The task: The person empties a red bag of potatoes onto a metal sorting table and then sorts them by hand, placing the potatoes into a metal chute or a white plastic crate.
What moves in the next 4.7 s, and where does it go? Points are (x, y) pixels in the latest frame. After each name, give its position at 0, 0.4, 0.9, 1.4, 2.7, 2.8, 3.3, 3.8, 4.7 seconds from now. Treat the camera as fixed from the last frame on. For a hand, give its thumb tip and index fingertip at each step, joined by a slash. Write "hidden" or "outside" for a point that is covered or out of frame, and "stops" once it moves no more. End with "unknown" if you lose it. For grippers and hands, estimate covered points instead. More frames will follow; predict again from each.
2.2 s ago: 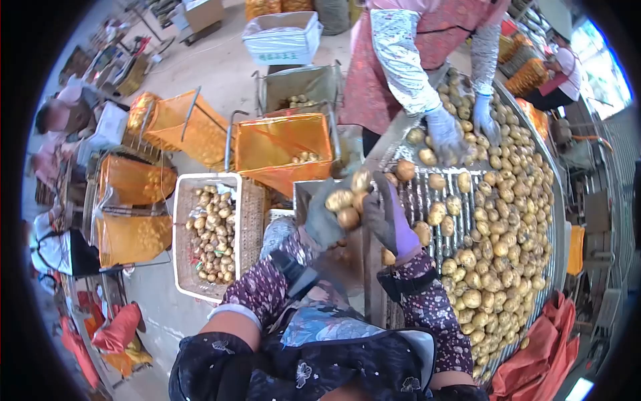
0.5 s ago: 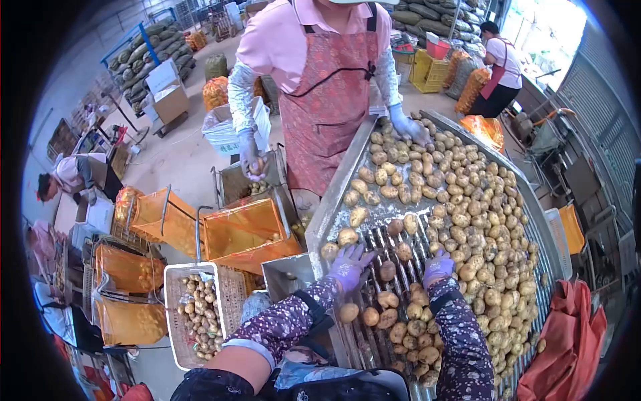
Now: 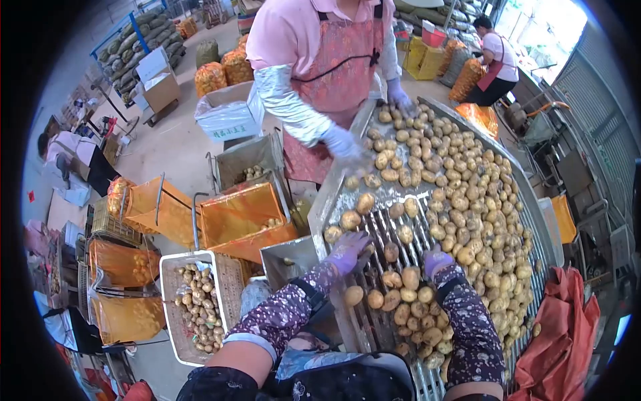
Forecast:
handful of potatoes: hidden hidden (370, 282) (364, 274) (247, 178) (239, 170) hidden hidden hidden
left hand: (368, 253)/(371, 239) (380, 280)/(389, 262) (356, 262)/(379, 271) (348, 254)/(374, 259) (235, 176)/(251, 171) (229, 165)/(239, 161) (360, 288)/(373, 274) (353, 300)/(363, 293) (256, 205)/(273, 206)
right hand: (427, 262)/(427, 258) (396, 274)/(404, 256) (418, 271)/(429, 268) (379, 280)/(384, 262) (352, 274)/(353, 254) (397, 288)/(403, 273) (394, 322)/(398, 311) (382, 296)/(388, 283) (355, 276)/(344, 269)

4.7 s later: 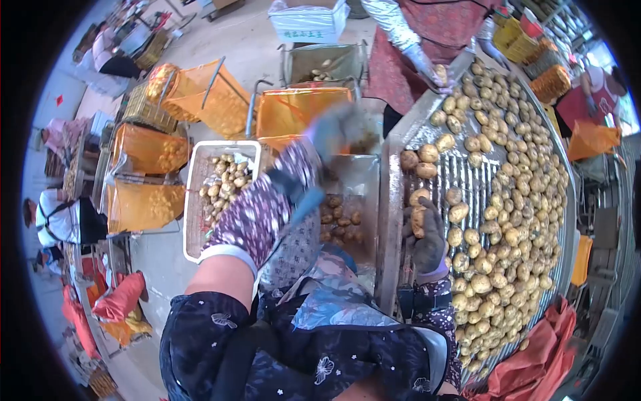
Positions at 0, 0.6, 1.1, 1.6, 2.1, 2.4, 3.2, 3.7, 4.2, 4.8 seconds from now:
handful of potatoes: hidden hidden hidden hidden hidden (435, 231) (403, 199) (346, 77) hidden hidden
handful of potatoes: hidden hidden hidden hidden hidden hidden hidden hidden (417, 260) (430, 255)
left hand: (351, 99)/(368, 107) (235, 156)/(235, 146) (428, 243)/(441, 220) (438, 203)/(448, 188) (444, 213)/(449, 216) (434, 209)/(449, 221) (387, 173)/(420, 180) (367, 89)/(374, 95) (414, 240)/(435, 223) (423, 249)/(435, 248)
right hand: (431, 211)/(420, 199) (444, 259)/(458, 245) (455, 268)/(469, 257) (466, 209)/(478, 192) (472, 196)/(477, 183) (459, 221)/(468, 207) (412, 197)/(425, 176) (469, 286)/(478, 279) (448, 270)/(454, 253) (437, 275)/(453, 248)

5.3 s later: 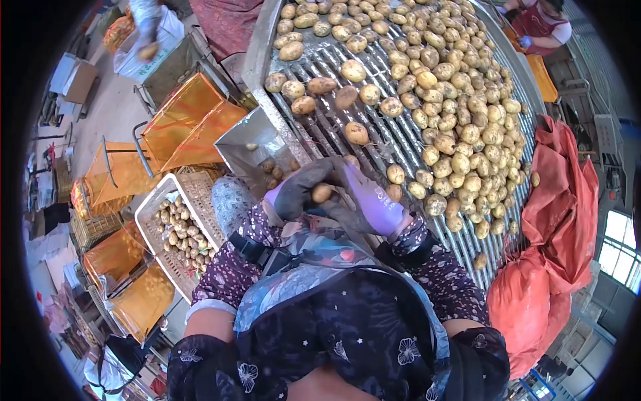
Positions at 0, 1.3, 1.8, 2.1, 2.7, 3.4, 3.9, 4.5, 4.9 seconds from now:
handful of potatoes: (324, 191) (181, 98) hidden hidden hidden hidden hidden hidden hidden
handful of potatoes: hidden hidden hidden hidden (361, 152) (339, 134) (300, 145) (276, 157) (253, 143)
left hand: (329, 194)/(339, 167) (163, 101)/(184, 85) (355, 147)/(360, 122) (359, 125)/(363, 104) (371, 127)/(370, 106) (326, 114)/(355, 117) (273, 129)/(305, 123) (245, 137)/(278, 127) (224, 129)/(250, 118)
right hand: (351, 188)/(345, 162) (314, 160)/(309, 134) (451, 148)/(466, 138) (404, 133)/(419, 122) (417, 103)/(416, 85) (403, 103)/(404, 95) (316, 114)/(332, 104) (304, 104)/(300, 88) (244, 111)/(249, 103)

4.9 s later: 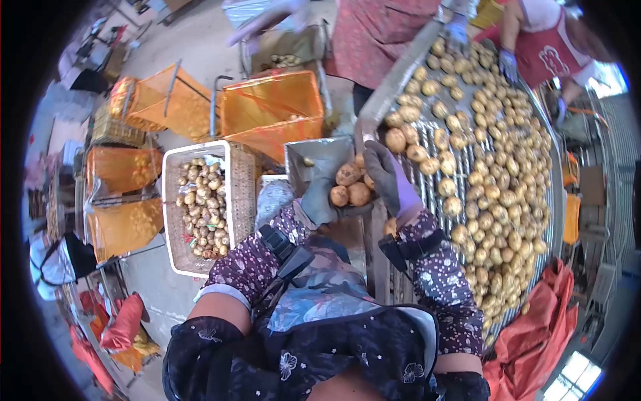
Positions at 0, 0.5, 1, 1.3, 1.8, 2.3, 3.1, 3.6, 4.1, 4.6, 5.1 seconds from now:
handful of potatoes: (352, 184) (280, 52) hidden hidden hidden hidden hidden hidden hidden hidden hidden
handful of potatoes: hidden hidden hidden hidden hidden (415, 247) (289, 48) hidden hidden hidden hidden
left hand: (334, 157)/(359, 160) (258, 47)/(270, 53) (405, 255)/(426, 236) (405, 184)/(412, 167) (435, 244)/(439, 243) (407, 237)/(419, 234) (280, 46)/(287, 48) (411, 242)/(430, 225) (429, 205)/(437, 194) (425, 252)/(437, 238) (435, 241)/(439, 235)
right hand: (363, 155)/(363, 145) (378, 121)/(382, 102) (423, 254)/(441, 243) (468, 233)/(471, 227) (462, 233)/(472, 226) (418, 213)/(428, 197) (433, 248)/(442, 233) (426, 254)/(441, 240) (469, 241)/(472, 233) (445, 260)/(457, 241) (447, 254)/(462, 240)

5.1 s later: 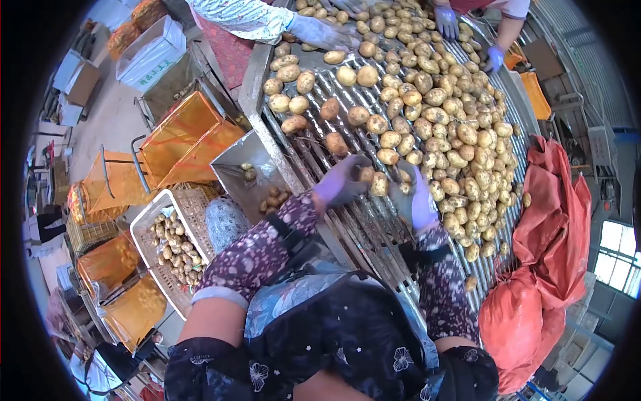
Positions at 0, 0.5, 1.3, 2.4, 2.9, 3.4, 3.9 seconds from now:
handful of potatoes: (374, 180) (334, 179) (167, 90) hidden hidden hidden hidden
handful of potatoes: hidden hidden hidden (367, 162) (338, 182) (290, 159) hidden
left hand: (365, 177)/(369, 169) (313, 149)/(348, 153) (162, 89)/(174, 88) (368, 147)/(375, 142) (338, 163)/(355, 161) (256, 140)/(292, 136) (195, 82)/(192, 72)
right hand: (388, 183)/(397, 162) (380, 159)/(381, 145) (362, 163)/(362, 144) (390, 146)/(396, 133) (344, 129)/(351, 121) (317, 152)/(313, 127) (413, 205)/(422, 192)

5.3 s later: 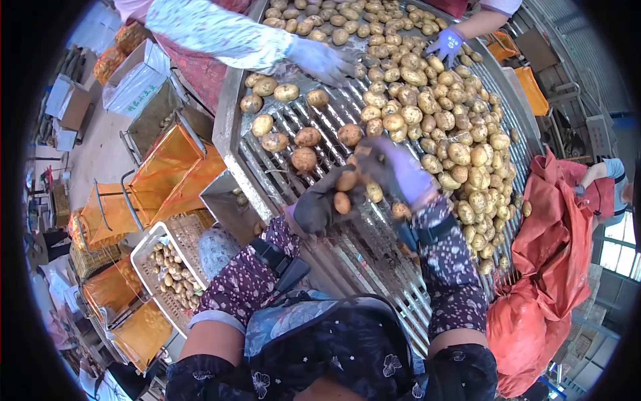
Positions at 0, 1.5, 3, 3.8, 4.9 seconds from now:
handful of potatoes: (345, 190) (293, 195) hidden hidden hidden
handful of potatoes: hidden hidden hidden (314, 179) (306, 165)
left hand: (341, 180)/(359, 174) (265, 178)/(299, 172) (307, 147)/(305, 121) (307, 158)/(325, 155) (280, 144)/(308, 141)
right hand: (369, 155)/(370, 137) (304, 206)/(299, 173) (381, 154)/(387, 141) (336, 110)/(333, 98) (364, 54)/(385, 45)

